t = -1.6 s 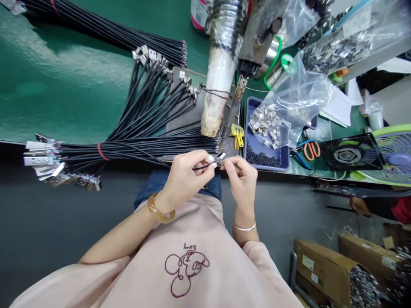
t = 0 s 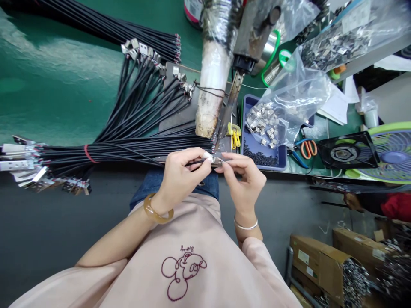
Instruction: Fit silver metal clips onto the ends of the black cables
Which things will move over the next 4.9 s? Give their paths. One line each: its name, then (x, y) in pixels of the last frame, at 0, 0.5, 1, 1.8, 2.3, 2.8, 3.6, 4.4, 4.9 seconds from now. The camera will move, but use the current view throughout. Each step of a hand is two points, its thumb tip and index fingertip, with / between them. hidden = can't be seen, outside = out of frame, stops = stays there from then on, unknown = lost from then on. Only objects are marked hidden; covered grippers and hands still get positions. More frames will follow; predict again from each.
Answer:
silver metal clip: hidden hidden hidden hidden (261, 149) (238, 155) (220, 161) (209, 161) (216, 159)
left hand: (209, 160)/(211, 165) (208, 156)/(212, 160) (209, 159)/(212, 166) (198, 153)/(202, 153) (200, 157)/(202, 159) (201, 155)/(201, 157) (206, 166)/(216, 163) (205, 165)/(204, 173) (212, 162)/(213, 167)
right hand: (225, 165)/(225, 165) (219, 157)/(218, 159) (223, 161)/(223, 163) (264, 147)/(265, 151) (262, 149)/(265, 156) (242, 161)/(240, 163) (225, 167)/(222, 167) (215, 172)/(210, 169) (229, 170)/(226, 168)

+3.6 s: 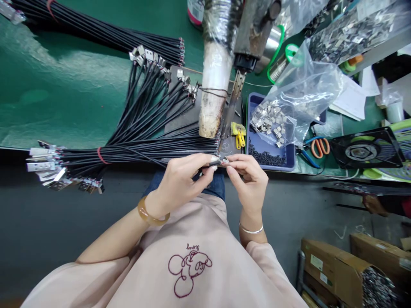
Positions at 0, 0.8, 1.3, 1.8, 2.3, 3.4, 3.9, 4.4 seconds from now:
silver metal clip: (224, 161) (213, 161) (219, 159) (222, 159) (221, 152) (222, 154) stops
left hand: (210, 166)/(220, 164) (209, 165)/(208, 173) (216, 163)/(217, 167) (213, 161)/(213, 165) (213, 156)/(216, 159) (213, 159)/(216, 163) stops
right hand: (229, 167)/(226, 167) (219, 172)/(214, 169) (233, 170)/(229, 168) (225, 168)/(226, 168) (222, 164)/(222, 170) (221, 166)/(221, 173) (220, 165)/(219, 170) (226, 163)/(224, 165)

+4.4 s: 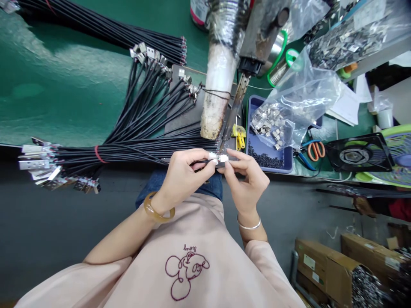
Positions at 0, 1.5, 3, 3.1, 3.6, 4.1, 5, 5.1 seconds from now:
silver metal clip: (223, 158) (218, 160) (217, 170) (222, 179) (225, 172) (220, 159) stops
left hand: (215, 161)/(219, 163) (214, 164)/(215, 165) (211, 173)/(212, 177) (211, 175)/(211, 180) (211, 175)/(212, 186) (215, 166)/(213, 169) (212, 168)/(211, 175) (212, 169)/(212, 175)
right hand: (226, 164)/(225, 167) (222, 166)/(222, 169) (221, 167)/(221, 173) (239, 162)/(237, 168) (251, 145)/(252, 147) (265, 148)/(264, 151) (223, 162)/(222, 172) (221, 162)/(222, 172)

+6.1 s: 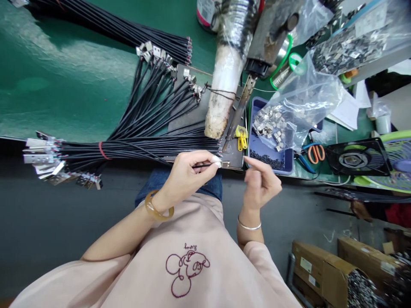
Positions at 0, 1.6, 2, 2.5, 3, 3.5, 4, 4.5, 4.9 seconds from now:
silver metal clip: (225, 164) (224, 178) hidden hidden hidden hidden hidden hidden hidden
silver metal clip: hidden hidden hidden (265, 160) (221, 160) (217, 164) (219, 161) (225, 161) (226, 156)
left hand: (219, 164)/(219, 170) (217, 177)/(217, 183) (203, 153)/(206, 155) (211, 163)/(216, 166) (218, 164)/(216, 171) (218, 169)/(211, 180) (217, 167)/(214, 174) (219, 164)/(216, 169) (220, 161)/(219, 166)

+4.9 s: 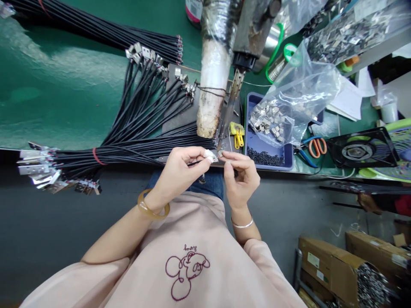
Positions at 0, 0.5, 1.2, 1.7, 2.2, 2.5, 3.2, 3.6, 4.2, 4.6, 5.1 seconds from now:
left hand: (214, 160)/(214, 166) (215, 154)/(213, 160) (213, 157)/(212, 162) (212, 161)/(210, 169) (213, 156)/(214, 160) (212, 156)/(215, 159) (212, 157)/(214, 161) (211, 159)/(216, 163) (212, 160)/(215, 162) (212, 156)/(215, 157) (213, 163)/(217, 165)
right hand: (227, 164)/(226, 164) (220, 161)/(218, 166) (217, 165)/(216, 167) (245, 167)/(247, 160) (222, 163)/(220, 166) (222, 161)/(220, 164) (222, 161)/(219, 164) (222, 166)/(221, 170) (221, 163)/(220, 168) (220, 159)/(217, 164) (228, 160)/(230, 161)

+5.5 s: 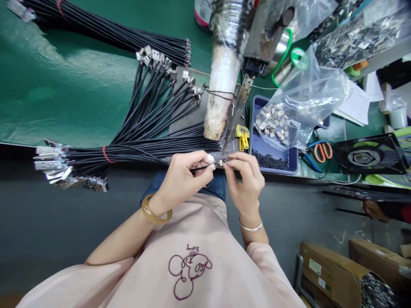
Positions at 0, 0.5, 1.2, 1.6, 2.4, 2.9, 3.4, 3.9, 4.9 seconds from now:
black cable: (152, 158) (147, 158) (148, 157) (151, 158) (153, 158) (160, 160) (157, 158) stops
silver metal clip: (220, 163) (217, 170) (219, 162) (220, 161) (218, 166) (219, 168) (224, 169) (223, 159) (224, 175)
thin solder wire: hidden hidden hidden hidden hidden (237, 137) (248, 139) (239, 131) (253, 146)
left hand: (212, 167)/(212, 171) (211, 171)/(211, 176) (214, 166)/(212, 171) (215, 168)/(210, 172) (215, 170)/(209, 174) (215, 169)/(210, 173) (218, 168)/(216, 171) (218, 159)/(219, 163) (216, 173)/(217, 179)
right hand: (228, 166)/(226, 167) (223, 168)/(222, 173) (257, 145)/(258, 149) (226, 162)/(222, 169) (220, 165)/(221, 177) (222, 170)/(218, 172) (259, 174)/(262, 164) (226, 162)/(226, 166) (252, 170)/(254, 168)

